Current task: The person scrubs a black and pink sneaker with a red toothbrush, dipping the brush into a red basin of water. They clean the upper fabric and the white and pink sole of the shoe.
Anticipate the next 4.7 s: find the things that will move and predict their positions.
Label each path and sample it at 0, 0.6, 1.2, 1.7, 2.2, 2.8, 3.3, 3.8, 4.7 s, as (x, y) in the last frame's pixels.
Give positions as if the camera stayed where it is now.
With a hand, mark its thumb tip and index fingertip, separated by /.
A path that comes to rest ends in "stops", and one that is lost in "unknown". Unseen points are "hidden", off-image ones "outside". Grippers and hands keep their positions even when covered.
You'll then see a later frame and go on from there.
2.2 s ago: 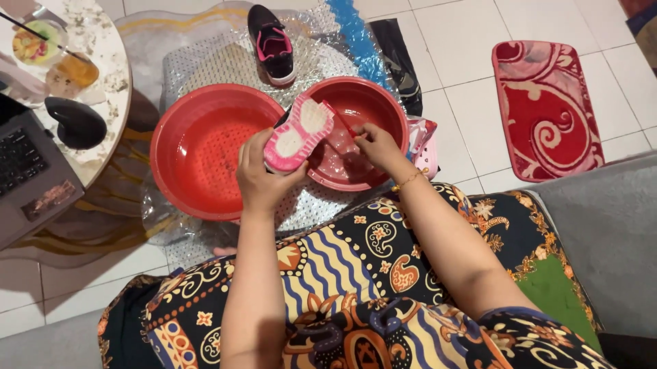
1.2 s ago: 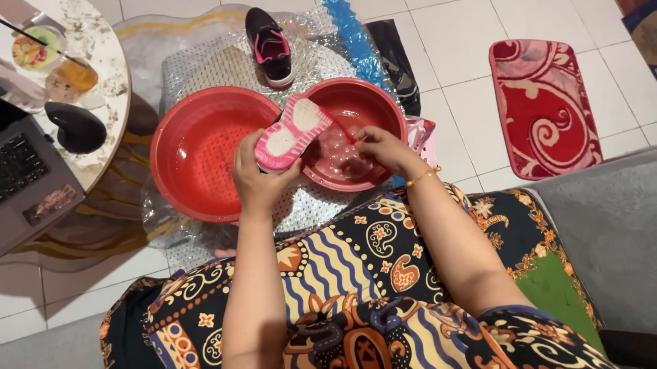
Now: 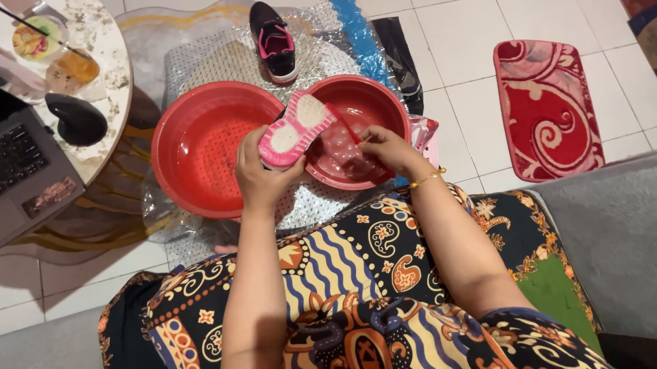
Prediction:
red toothbrush: (347, 127) (347, 129) (343, 117) (331, 115) (338, 116) (338, 128) (351, 127) (353, 119) (341, 123)
left hand: (303, 157)/(265, 129) (307, 160)/(270, 131) (308, 161)/(273, 130) (313, 167)/(281, 135) (313, 166)/(282, 134) (313, 167)/(280, 134) (313, 166)/(280, 134) (311, 166)/(279, 135) (306, 162)/(272, 132)
right hand: (359, 145)/(357, 139) (354, 143)/(354, 136) (355, 134)/(353, 128) (343, 132)/(340, 124) (353, 130)/(350, 123) (349, 140)/(346, 135) (355, 143)/(356, 137) (371, 136)/(363, 129) (355, 145)/(352, 139)

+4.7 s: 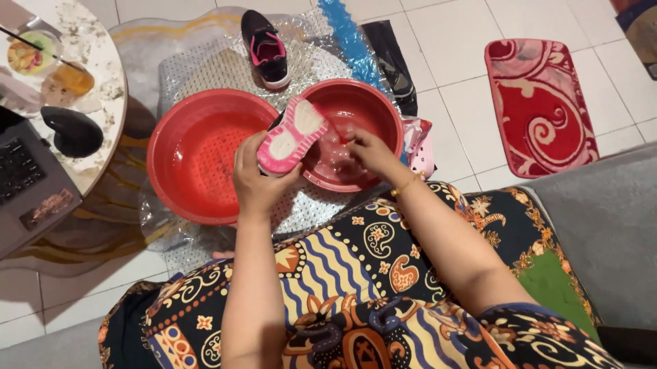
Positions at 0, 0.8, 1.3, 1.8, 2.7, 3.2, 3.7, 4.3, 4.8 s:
red toothbrush: (335, 125) (342, 127) (325, 141) (340, 126) (331, 121) (317, 123) (328, 114) (334, 122) (332, 120)
left hand: (300, 165)/(265, 136) (295, 163)/(258, 135) (294, 161)/(255, 135) (298, 163)/(261, 134) (304, 168)/(270, 137) (305, 168)/(272, 138) (309, 170)/(277, 138) stops
right hand: (349, 147)/(346, 140) (357, 145)/(353, 141) (347, 159)/(339, 154) (353, 142)/(349, 138) (344, 135)/(340, 132) (330, 135)/(326, 128) (338, 128)/(337, 121) (345, 133)/(341, 129) (338, 131)/(333, 126)

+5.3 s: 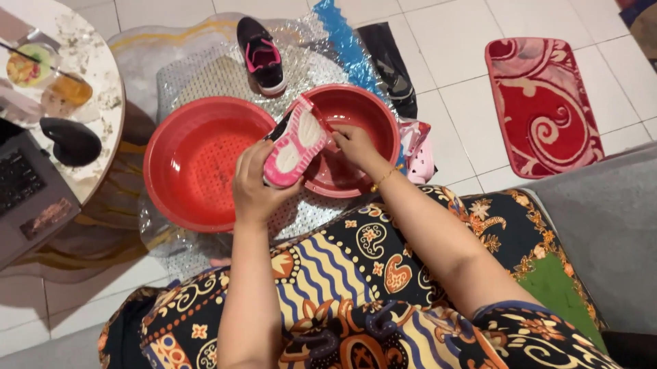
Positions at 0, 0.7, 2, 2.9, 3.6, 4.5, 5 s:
red toothbrush: (322, 120) (328, 114) (331, 125) (329, 124) (327, 125) (322, 123) (310, 139)
right hand: (331, 134)/(325, 127) (333, 129)/(330, 122) (338, 134)/(335, 129) (337, 138)/(334, 132) (336, 145)/(335, 135) (331, 140)/(330, 131) (325, 161)/(319, 148)

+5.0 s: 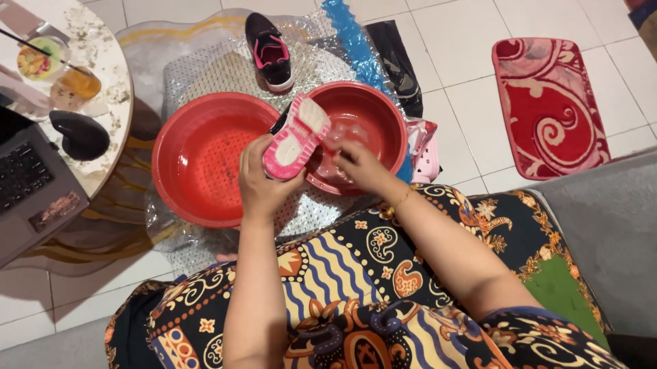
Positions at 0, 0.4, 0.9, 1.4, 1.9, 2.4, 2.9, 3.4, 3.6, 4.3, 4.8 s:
red toothbrush: (318, 138) (311, 151) (326, 137) (311, 169) (326, 134) (318, 162) (325, 150) (322, 148) (312, 170) (311, 154) (327, 130)
right hand: (333, 160)/(328, 147) (332, 172)/(325, 161) (341, 155)/(337, 148) (326, 180)/(321, 169) (342, 154)/(337, 145) (335, 178)/(330, 167) (342, 164)/(335, 154) (340, 162)/(334, 151) (323, 181)/(318, 170) (329, 164)/(323, 155) (340, 145)/(338, 136)

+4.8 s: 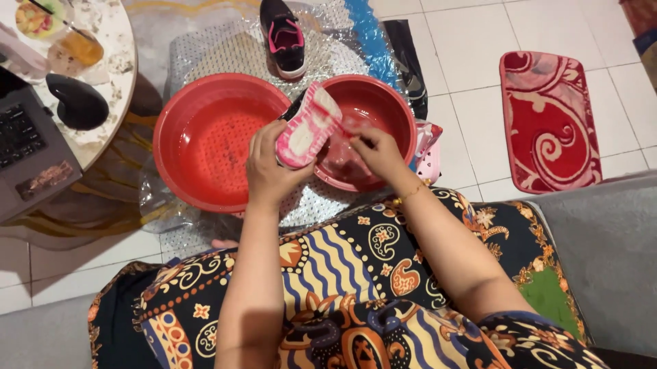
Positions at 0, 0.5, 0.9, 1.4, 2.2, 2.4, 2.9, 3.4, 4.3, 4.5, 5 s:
red toothbrush: (338, 122) (336, 129) (331, 131) (350, 117) (359, 124) (343, 156) (352, 119) (345, 133) (338, 132) (351, 112) (341, 111)
right hand: (350, 139)/(348, 129) (351, 146)/(347, 137) (346, 147)/(343, 135) (366, 137)/(364, 128) (366, 143)/(366, 134) (359, 159)/(354, 159) (367, 136)/(364, 126) (363, 150)/(358, 140) (354, 151)/(349, 141) (362, 128)/(358, 120) (350, 129)/(346, 118)

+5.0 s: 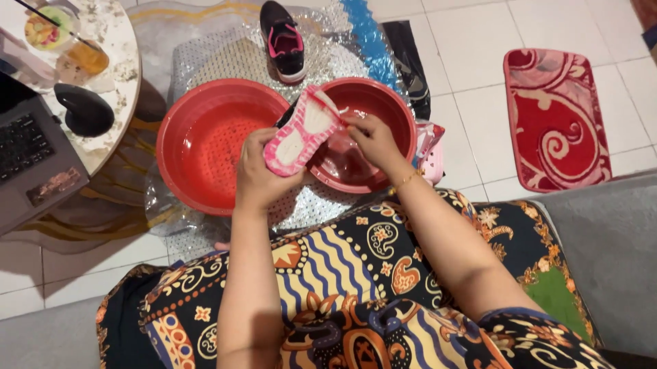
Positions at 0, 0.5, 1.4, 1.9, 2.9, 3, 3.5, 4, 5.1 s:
right hand: (347, 129)/(343, 119) (351, 127)/(349, 115) (352, 126)/(351, 119) (351, 129)/(347, 115) (354, 126)/(348, 113) (347, 125)/(341, 111) (355, 126)/(350, 113) (348, 138)/(341, 127) (361, 133)/(358, 122)

